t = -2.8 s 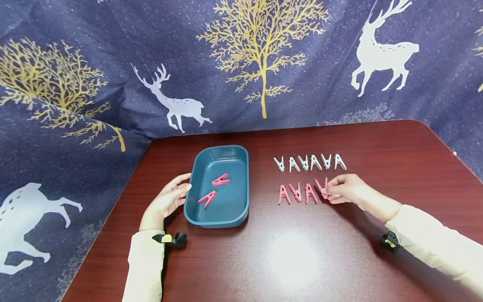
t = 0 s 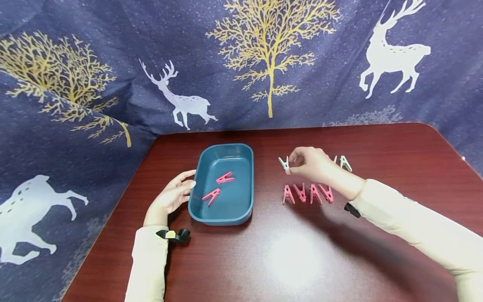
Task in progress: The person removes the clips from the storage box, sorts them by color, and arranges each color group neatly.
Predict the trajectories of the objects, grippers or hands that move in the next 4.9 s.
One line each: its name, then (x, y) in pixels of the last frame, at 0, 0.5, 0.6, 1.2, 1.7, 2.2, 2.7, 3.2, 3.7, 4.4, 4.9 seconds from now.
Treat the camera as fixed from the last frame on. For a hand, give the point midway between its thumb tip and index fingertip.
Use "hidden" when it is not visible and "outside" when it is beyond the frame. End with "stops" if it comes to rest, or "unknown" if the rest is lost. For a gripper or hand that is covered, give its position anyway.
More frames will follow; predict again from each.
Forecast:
right hand: (288, 167) (262, 170) (255, 171) (226, 183) (214, 194) (207, 196) (203, 198) (206, 199) stops

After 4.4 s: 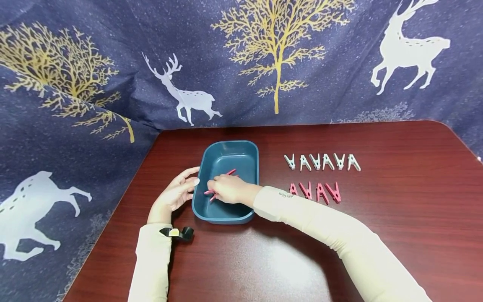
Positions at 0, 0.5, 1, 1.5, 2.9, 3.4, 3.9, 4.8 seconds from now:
pink clothes clip: (211, 195) (215, 196) (214, 194) (216, 192) (239, 182) (250, 181) (261, 178) (282, 180)
right hand: (212, 197) (212, 200) (210, 197) (212, 194) (236, 182) (249, 180) (262, 177) (286, 178)

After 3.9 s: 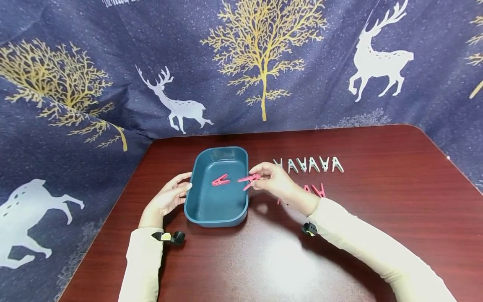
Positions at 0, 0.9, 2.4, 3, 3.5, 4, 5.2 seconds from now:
pink clothes clip: (250, 180) (270, 181) (320, 180) (333, 185) (338, 191) (336, 193) (332, 193)
right hand: (250, 179) (272, 179) (319, 174) (332, 178) (337, 185) (335, 188) (275, 158)

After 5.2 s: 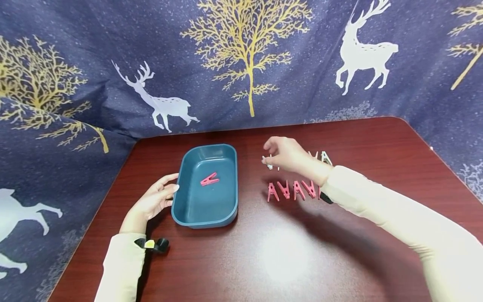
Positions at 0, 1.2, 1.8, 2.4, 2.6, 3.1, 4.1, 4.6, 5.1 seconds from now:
pink clothes clip: (210, 180) (210, 180) (205, 181) (204, 181) (203, 179) (204, 177) (215, 170) (227, 167) (248, 165)
right hand: (263, 155) (201, 177) (206, 185) (206, 184) (205, 185) (203, 181) (211, 174) (224, 169) (247, 167)

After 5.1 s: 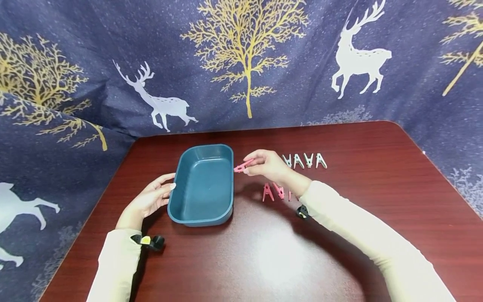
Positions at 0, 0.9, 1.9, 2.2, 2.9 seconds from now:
pink clothes clip: (244, 165) (290, 171) (325, 177) (329, 179) (333, 186)
right hand: (244, 167) (291, 171) (327, 178) (331, 177) (332, 182)

